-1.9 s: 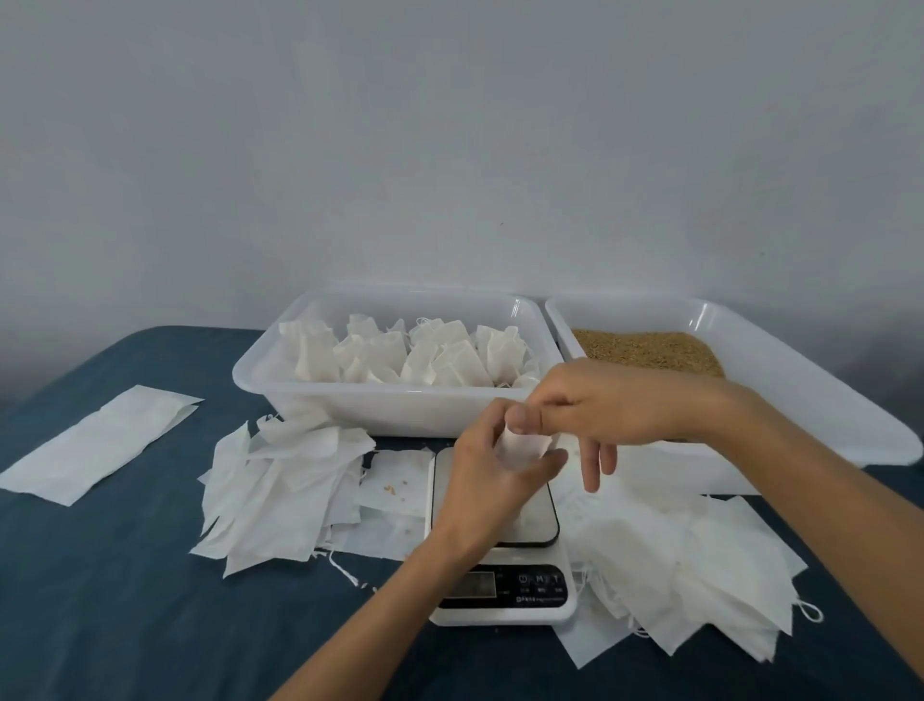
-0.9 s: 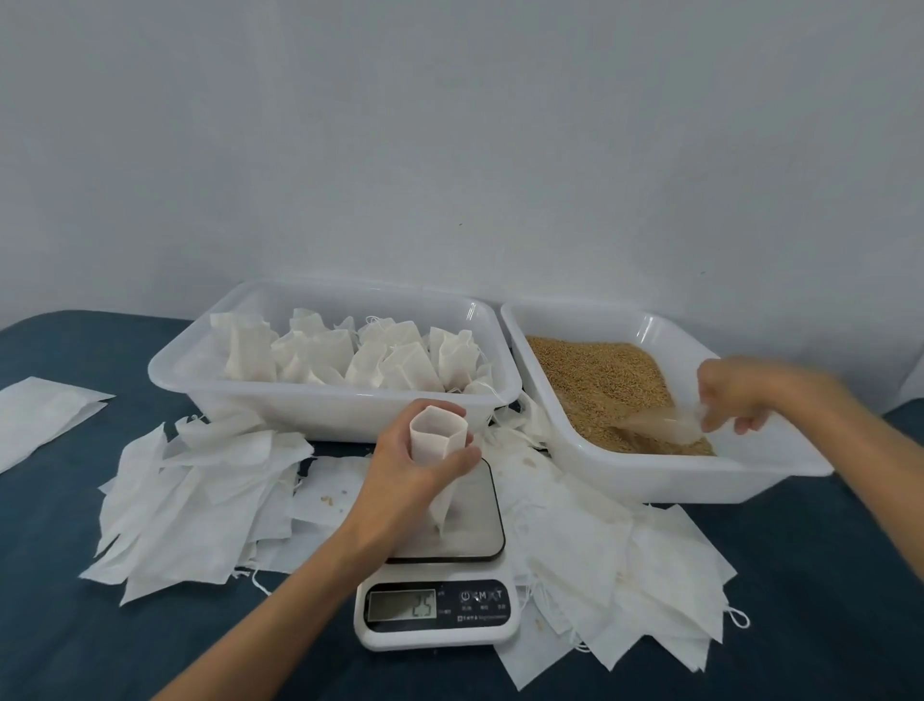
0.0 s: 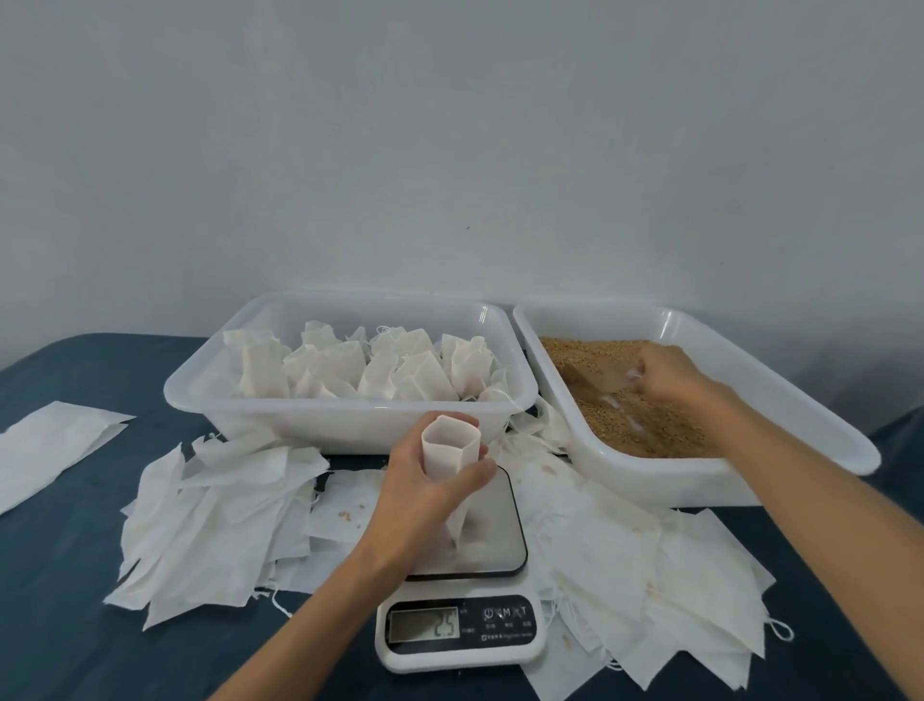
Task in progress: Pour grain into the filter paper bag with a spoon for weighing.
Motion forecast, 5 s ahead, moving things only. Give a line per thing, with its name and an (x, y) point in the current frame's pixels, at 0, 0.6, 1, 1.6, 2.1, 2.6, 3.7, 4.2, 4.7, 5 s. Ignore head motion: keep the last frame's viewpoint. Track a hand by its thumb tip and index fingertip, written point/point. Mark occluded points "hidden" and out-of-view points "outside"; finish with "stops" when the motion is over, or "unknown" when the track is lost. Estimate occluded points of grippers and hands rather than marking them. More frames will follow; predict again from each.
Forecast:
clear plastic scoop: (609, 380) (610, 372) (564, 411) (554, 406) stops
right hand: (630, 383)/(645, 383) (640, 397)/(637, 389) (611, 425)/(589, 396) (590, 403)/(564, 371) (594, 390)/(565, 361) (597, 388)/(568, 360) (596, 389)/(563, 361) stops

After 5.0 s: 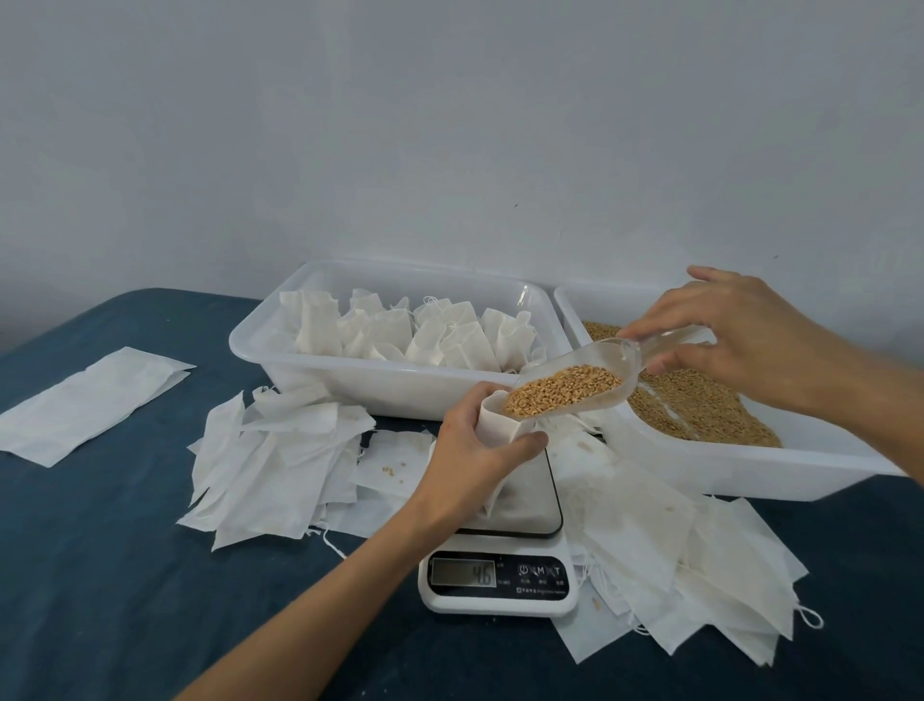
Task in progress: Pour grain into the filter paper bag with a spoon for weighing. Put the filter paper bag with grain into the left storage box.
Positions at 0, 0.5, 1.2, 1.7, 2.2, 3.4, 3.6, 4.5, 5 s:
white filter paper bag: (500, 439) (499, 441) (498, 440) (497, 442) (498, 441) (492, 442) (493, 443) (493, 397) (550, 334)
clear plastic scoop: (601, 374) (600, 374) (599, 373) (596, 373) (597, 378) (643, 358) (675, 370) (667, 413) (667, 413)
left hand: (546, 431)/(532, 403) (546, 432)/(532, 405) (545, 433)/(529, 404) (546, 433)/(530, 403) (545, 430)/(529, 400) (535, 422)/(515, 401) (536, 423)/(517, 399) (496, 346)/(519, 373) (541, 300)/(547, 323)
right hand: (642, 364)/(614, 335) (642, 366)/(614, 333) (641, 362)/(612, 330) (639, 361)/(611, 330) (641, 364)/(614, 333) (669, 385)/(661, 357) (703, 406)/(707, 386) (648, 361)/(644, 357) (700, 352)/(688, 344)

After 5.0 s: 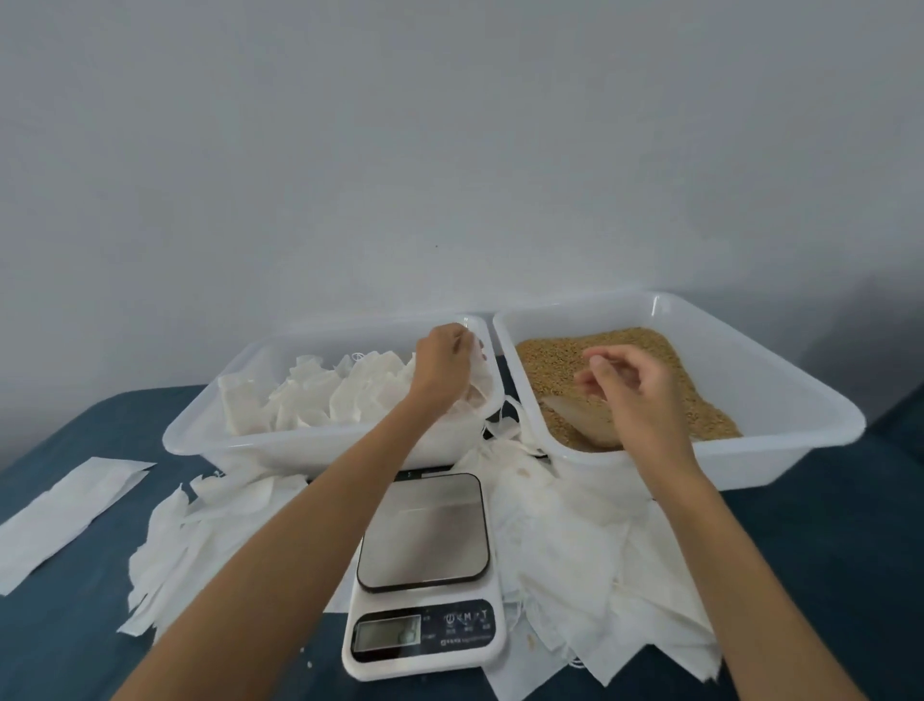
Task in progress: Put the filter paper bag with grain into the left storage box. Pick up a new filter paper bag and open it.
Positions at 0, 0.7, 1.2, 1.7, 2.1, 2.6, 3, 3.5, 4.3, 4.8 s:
white filter paper bag: hidden hidden (581, 553) (554, 522) (497, 478) (428, 456) (431, 485) (443, 461) (445, 457) (448, 447)
left hand: (456, 336)/(469, 356) (601, 574)/(572, 545) (579, 563)/(570, 533) (562, 537)/(558, 464) (479, 468)/(486, 464) (416, 477)/(400, 483) (450, 488)/(423, 479) (454, 474)/(444, 489) (424, 470)/(420, 459) (423, 466)/(420, 440)
right hand: (599, 360)/(588, 354) (604, 358)/(588, 355) (602, 361)/(587, 355) (601, 360)/(586, 354) (564, 362)/(554, 355) (439, 446)/(448, 464) (443, 461)/(463, 471) (442, 470)/(451, 460) (465, 440)/(471, 451) (476, 426)/(474, 443)

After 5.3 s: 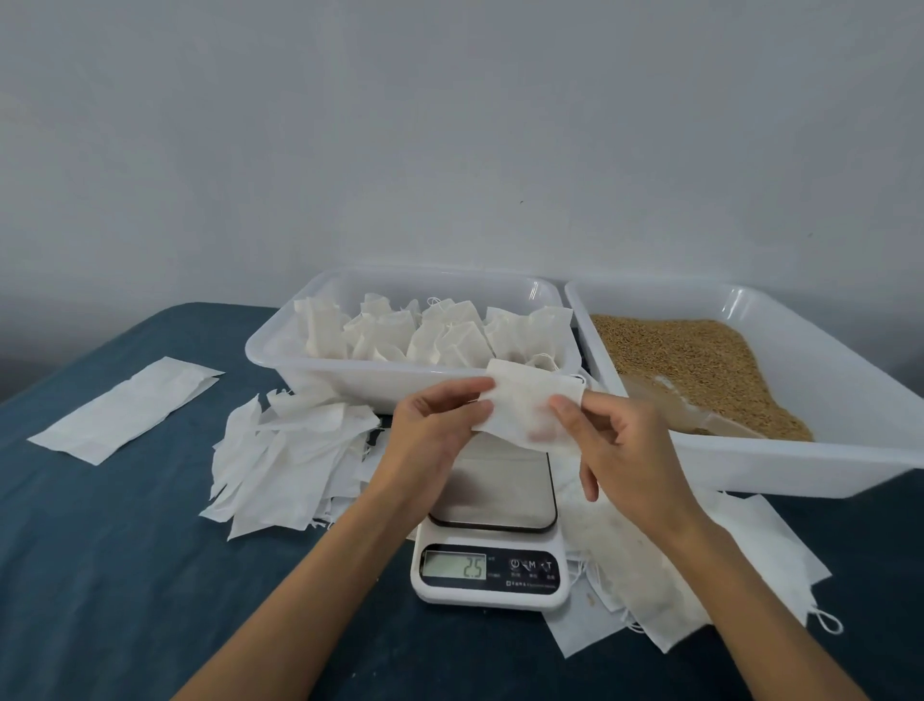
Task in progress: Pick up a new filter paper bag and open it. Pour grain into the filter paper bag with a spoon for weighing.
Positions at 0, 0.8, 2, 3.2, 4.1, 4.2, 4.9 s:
clear plastic scoop: (680, 409) (680, 409) (636, 358) (682, 335) (591, 362) stops
white filter paper bag: (528, 406) (518, 442) (490, 425) (512, 418) (503, 428) stops
left hand: (494, 410)/(497, 385) (555, 471)/(545, 388) (528, 417)/(519, 409) (549, 410)/(537, 388) (540, 422)/(525, 390) stops
right hand: (556, 400)/(561, 442) (506, 415)/(550, 449) (646, 356)/(669, 361) (715, 362)/(706, 353) (642, 361)/(615, 328) (641, 360)/(614, 325) (639, 352)/(612, 322)

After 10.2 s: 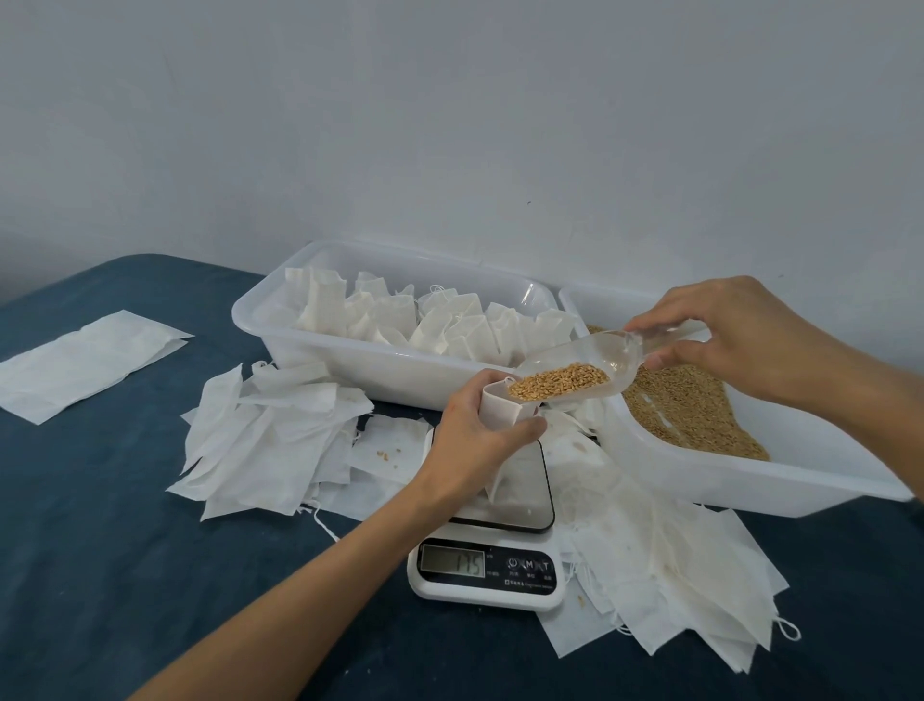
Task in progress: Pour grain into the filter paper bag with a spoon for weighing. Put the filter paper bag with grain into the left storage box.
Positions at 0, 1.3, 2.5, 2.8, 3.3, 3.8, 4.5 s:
clear plastic scoop: (601, 366) (602, 363) (661, 418) (706, 426) (706, 426) (706, 426) hidden
white filter paper bag: (505, 428) (505, 429) (514, 431) (483, 384) (295, 274) (358, 289) (358, 289)
left hand: (544, 418)/(529, 389) (547, 418)/(532, 388) (536, 407)/(540, 420) (477, 350)/(493, 378) (264, 259)/(291, 264) (287, 273)/(290, 225) (660, 551)/(684, 500)
right hand: (643, 362)/(621, 330) (647, 358)/(624, 325) (676, 432)/(696, 433) (616, 362)/(604, 365) (667, 357)/(626, 357) (679, 350)/(639, 356) (694, 348)/(646, 353)

